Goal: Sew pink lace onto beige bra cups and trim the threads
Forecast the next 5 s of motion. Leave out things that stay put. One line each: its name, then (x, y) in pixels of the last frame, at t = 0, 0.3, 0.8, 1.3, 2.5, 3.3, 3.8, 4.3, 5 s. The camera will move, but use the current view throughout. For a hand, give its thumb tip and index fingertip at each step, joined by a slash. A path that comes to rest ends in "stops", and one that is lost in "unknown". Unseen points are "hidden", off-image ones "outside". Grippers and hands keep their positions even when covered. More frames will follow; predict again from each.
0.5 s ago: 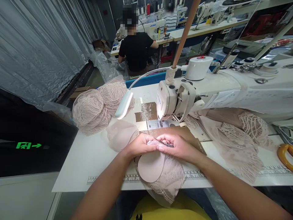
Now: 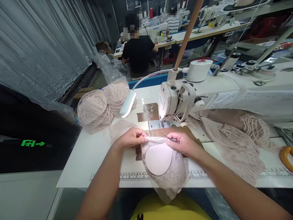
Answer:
beige bra cup with pink lace: (164, 165) (167, 164) (165, 174) (169, 176) (184, 176) (181, 172) stops
beige bra cup with pink lace: (122, 130) (122, 130) (122, 130) (122, 130) (138, 152) (142, 163) (144, 161) stops
black thread snips: (173, 140) (175, 138) (173, 144) (174, 142) (179, 155) (165, 139) stops
left hand: (149, 140)/(144, 142) (145, 131)/(140, 136) (155, 142)/(150, 144) (161, 144)/(158, 147) (145, 131)/(142, 132) (155, 140)/(152, 136) (156, 140)/(157, 141) (157, 140)/(155, 142) (157, 140)/(158, 144)
right hand: (166, 142)/(167, 145) (169, 140)/(171, 143) (167, 149)/(169, 150) (168, 143)/(163, 140) (185, 155)/(185, 160) (157, 140)/(156, 141) (160, 139)/(156, 136) (159, 138)/(156, 140) (160, 138)/(158, 141)

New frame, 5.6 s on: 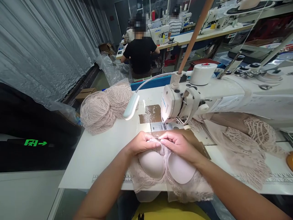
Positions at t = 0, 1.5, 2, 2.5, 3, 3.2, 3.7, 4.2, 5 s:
beige bra cup with pink lace: (149, 165) (148, 163) (147, 160) (149, 161) (150, 165) (150, 164) (151, 159) (155, 160) (154, 159)
left hand: (161, 145)/(160, 148) (157, 146)/(155, 141) (157, 140)/(157, 142) (160, 146)/(149, 147) (162, 149)/(152, 150) (163, 146)/(159, 149) (147, 142)/(144, 142) (159, 143)/(155, 142) (160, 144)/(152, 148)
right hand: (161, 140)/(159, 142) (159, 142)/(160, 144) (165, 136)/(158, 133) (157, 142)/(157, 143) (158, 143)/(158, 145) (157, 141)/(156, 137) (160, 141)/(162, 145) (160, 141)/(161, 144) (161, 140)/(160, 143)

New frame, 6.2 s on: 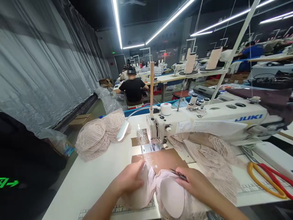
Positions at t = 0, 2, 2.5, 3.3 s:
beige bra cup with pink lace: (175, 197) (115, 123) stops
beige bra cup with pink lace: (140, 189) (93, 136) stops
black thread snips: (180, 175) (169, 167) (221, 165) (212, 183)
left hand: (140, 183)/(146, 168) (97, 148)/(93, 139) (167, 178)/(168, 172) (206, 144)/(206, 145)
right hand: (178, 178)/(181, 182) (169, 167)/(166, 166) (207, 161)/(210, 168) (199, 186)/(204, 189)

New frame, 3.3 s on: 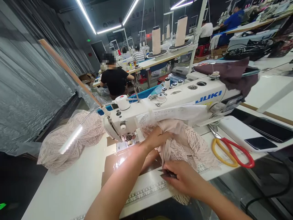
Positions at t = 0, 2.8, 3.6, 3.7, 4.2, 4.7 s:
beige bra cup with pink lace: hidden (88, 175) (108, 158) (110, 160) (108, 185) (118, 202)
beige bra cup with pink lace: (179, 160) (101, 217) (70, 192) stops
black thread snips: (169, 174) (94, 196) (158, 161) (165, 158) stops
left hand: (171, 131)/(172, 132) (89, 212)/(92, 203) (95, 158)/(94, 145) (99, 160)/(101, 154) outside (111, 191)/(110, 199)
right hand: (163, 176)/(167, 178) (88, 199)/(98, 205) (140, 165)/(139, 160) (129, 176)/(129, 170) (113, 184)/(113, 185) (119, 185)/(122, 183)

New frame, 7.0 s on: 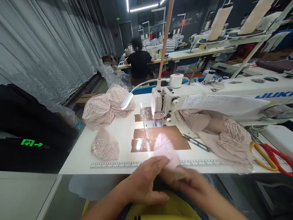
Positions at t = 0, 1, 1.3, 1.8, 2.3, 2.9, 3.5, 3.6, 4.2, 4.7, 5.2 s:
beige bra cup with pink lace: (167, 156) (154, 180) (156, 166) (157, 155) (156, 153) (150, 163) (152, 164) (152, 164) (156, 162) (132, 134) (144, 131)
left hand: (168, 202)/(170, 163) (155, 178)/(160, 161) (153, 162)/(152, 171) (126, 150)/(149, 148) (150, 181)/(143, 194) (147, 166)/(149, 162) (146, 160)/(148, 164) (146, 158)/(147, 163) (152, 157)/(152, 158) (128, 127)/(127, 129) (161, 136)/(156, 135)
right hand: (174, 186)/(168, 184) (160, 181)/(158, 184) (165, 152)/(159, 147) (169, 144)/(168, 151) (165, 140)/(168, 146) (149, 157)/(154, 163) (149, 156)/(153, 163) (150, 153)/(152, 156) (154, 151)/(157, 156) (170, 134)/(169, 136) (163, 131)/(158, 133)

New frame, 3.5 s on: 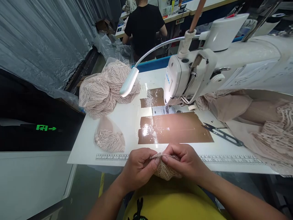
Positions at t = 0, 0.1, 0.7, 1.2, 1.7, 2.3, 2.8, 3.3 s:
beige bra cup with pink lace: (167, 166) (167, 167) (173, 166) (138, 128) (153, 120) (155, 122) (154, 118) (152, 116)
left hand: (159, 161)/(161, 164) (158, 158)/(159, 163) (168, 160)/(166, 158) (133, 119)/(132, 121) (174, 126)/(168, 124) (168, 117)/(171, 115) (166, 115)/(171, 112) (164, 114)/(167, 108)
right hand: (162, 157)/(167, 163) (164, 153)/(165, 155) (170, 153)/(173, 158) (193, 128)/(189, 129) (178, 120)/(172, 123) (179, 120)/(170, 120) (179, 120)/(170, 116) (177, 119)/(169, 118)

